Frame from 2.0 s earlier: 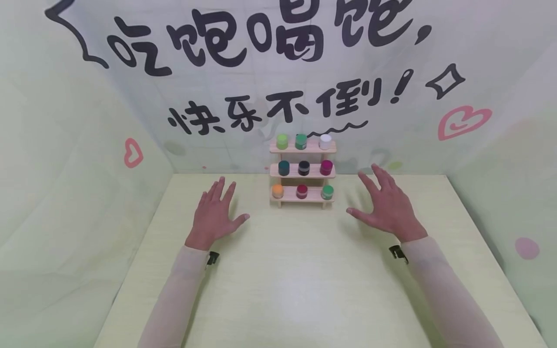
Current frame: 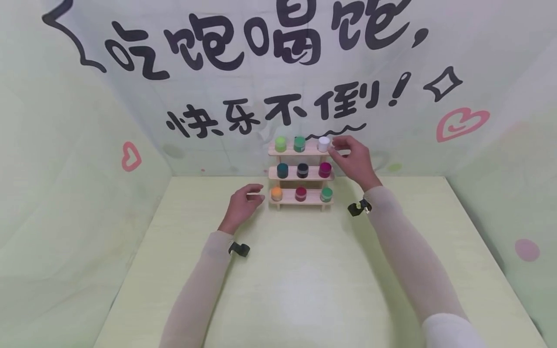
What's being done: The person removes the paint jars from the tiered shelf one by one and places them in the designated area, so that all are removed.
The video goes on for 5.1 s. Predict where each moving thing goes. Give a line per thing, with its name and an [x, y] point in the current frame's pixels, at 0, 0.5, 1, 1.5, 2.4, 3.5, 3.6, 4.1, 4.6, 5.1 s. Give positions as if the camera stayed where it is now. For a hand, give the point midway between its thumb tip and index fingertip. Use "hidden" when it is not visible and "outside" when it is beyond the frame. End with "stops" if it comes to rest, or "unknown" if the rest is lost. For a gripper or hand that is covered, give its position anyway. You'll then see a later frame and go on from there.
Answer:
white paint jar: [324, 144] [324, 143] [325, 144] [326, 151] [316, 180] [294, 207] [291, 209] [281, 220] [278, 228] [277, 227]
left hand: [264, 192] [271, 194] stops
right hand: [333, 144] [328, 140] [327, 141] [328, 148] [317, 178] [292, 207] [290, 210] [281, 220] [277, 227] [277, 227]

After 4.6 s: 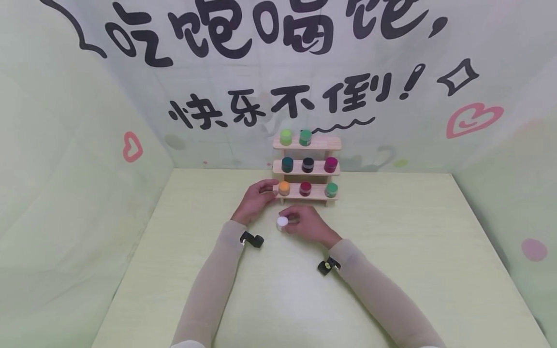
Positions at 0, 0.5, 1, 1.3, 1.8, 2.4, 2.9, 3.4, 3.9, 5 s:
green paint jar: [305, 137] [305, 137] [305, 137] [305, 137] [305, 137] [305, 137] [305, 137] [305, 137] [306, 139] [311, 157]
right hand: [282, 223] [281, 223] [283, 220] [286, 212] [297, 191] [305, 158] [313, 138] [308, 135] [305, 137] [311, 155]

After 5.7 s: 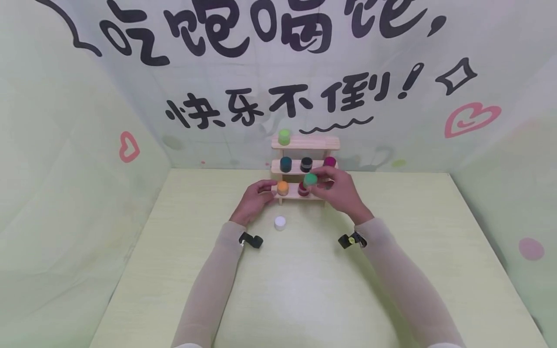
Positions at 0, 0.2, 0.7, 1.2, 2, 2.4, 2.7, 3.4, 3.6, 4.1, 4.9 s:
green paint jar: [310, 182] [310, 189] [309, 204] [305, 217] [303, 223] stops
right hand: [311, 181] [310, 189] [309, 205] [306, 218] [304, 225] [305, 223] [307, 219] [304, 203] [304, 196] [303, 179] [297, 145]

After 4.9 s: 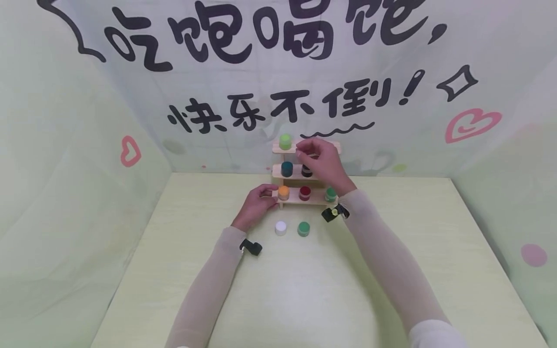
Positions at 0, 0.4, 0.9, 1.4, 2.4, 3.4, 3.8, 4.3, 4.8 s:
lime green paint jar: [285, 142] [285, 142] [285, 141] [286, 143] [301, 156] [312, 183] [316, 193] [323, 205] [327, 219]
right hand: [298, 150] [292, 135] [286, 138] [287, 142] [301, 154] [313, 183] [317, 192] [324, 204] [328, 219]

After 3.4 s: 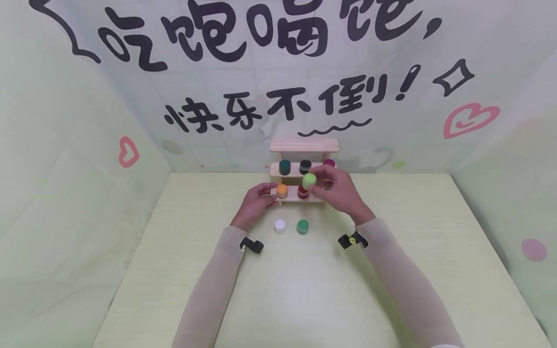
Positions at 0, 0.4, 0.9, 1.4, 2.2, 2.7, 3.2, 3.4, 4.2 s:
lime green paint jar: [309, 182] [314, 191] [321, 203] [325, 217] [325, 227] stops
right hand: [310, 181] [315, 190] [322, 203] [326, 217] [327, 230] [327, 228] [329, 216] [330, 211] [337, 189]

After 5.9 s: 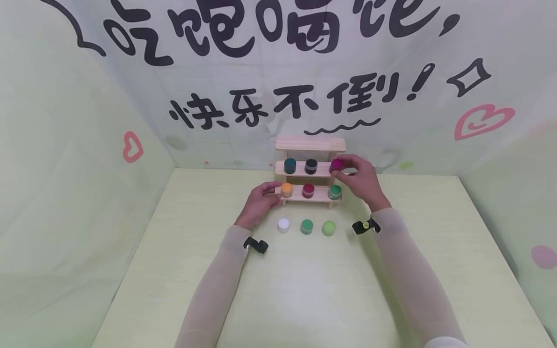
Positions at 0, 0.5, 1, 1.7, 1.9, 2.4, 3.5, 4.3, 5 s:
magenta paint jar: [336, 166] [340, 173] [337, 183] [323, 205] [319, 210] [310, 219] [288, 242] [284, 246] [283, 247]
right hand: [337, 165] [340, 171] [338, 182] [322, 206] [318, 212] [310, 221] [286, 245] [283, 251] [283, 246]

